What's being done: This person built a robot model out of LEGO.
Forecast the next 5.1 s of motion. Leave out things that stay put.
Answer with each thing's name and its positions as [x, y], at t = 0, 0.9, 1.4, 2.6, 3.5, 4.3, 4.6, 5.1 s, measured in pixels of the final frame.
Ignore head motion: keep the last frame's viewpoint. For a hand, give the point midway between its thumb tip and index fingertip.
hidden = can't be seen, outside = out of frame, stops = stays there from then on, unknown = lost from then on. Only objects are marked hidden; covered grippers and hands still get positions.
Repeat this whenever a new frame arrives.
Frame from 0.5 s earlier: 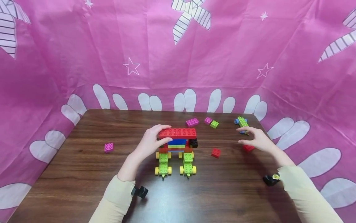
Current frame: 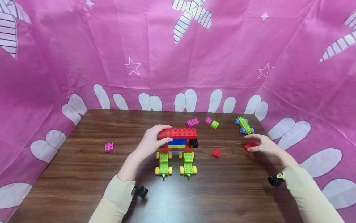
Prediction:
red 2x4 brick: [250, 146] [251, 147] [250, 147] [220, 127] [195, 122] [181, 127] stops
right hand: [252, 144] [254, 148] [254, 149] [222, 128] [194, 122] [180, 127] stops

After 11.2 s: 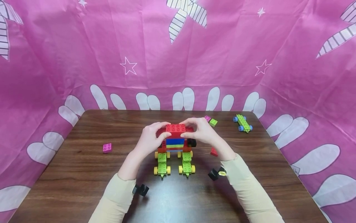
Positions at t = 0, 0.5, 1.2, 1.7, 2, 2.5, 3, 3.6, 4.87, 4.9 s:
left hand: [174, 129] [174, 129] [171, 127] [161, 129] [149, 128] [122, 129] [111, 138] [111, 148] stops
right hand: [183, 131] [183, 131] [182, 129] [173, 129] stops

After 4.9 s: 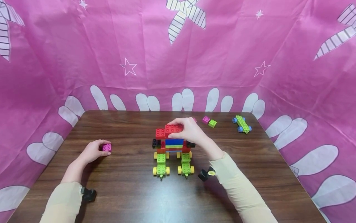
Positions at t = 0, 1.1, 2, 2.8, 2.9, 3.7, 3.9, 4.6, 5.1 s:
pink 2x2 brick: [107, 147] [117, 138] [139, 131] [150, 130] [152, 130] [154, 131] stops
left hand: [111, 150] [121, 139] [145, 132] [157, 131] [159, 132] [161, 132] stops

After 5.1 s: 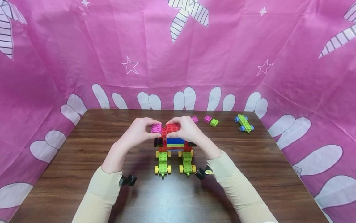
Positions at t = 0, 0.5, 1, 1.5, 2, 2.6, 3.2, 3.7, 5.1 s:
right hand: [169, 131] [169, 131] [169, 131] [170, 131] [170, 131] [169, 132] [170, 130] [190, 110] [190, 122]

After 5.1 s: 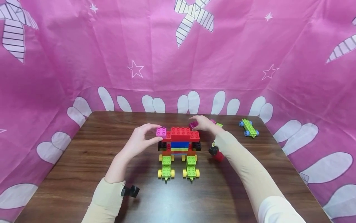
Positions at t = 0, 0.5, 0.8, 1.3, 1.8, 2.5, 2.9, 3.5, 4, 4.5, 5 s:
pink 2x2 brick: [194, 125] [194, 125] [193, 125] [192, 124] [192, 120] [191, 112] [186, 109] [167, 117] [160, 125] stops
left hand: [164, 134] [164, 134] [164, 134] [164, 134] [164, 134] [164, 133] [163, 131] [160, 126] [157, 126] stops
right hand: [194, 126] [193, 127] [193, 127] [192, 125] [192, 123] [191, 113] [184, 109] [165, 117] [157, 125] stops

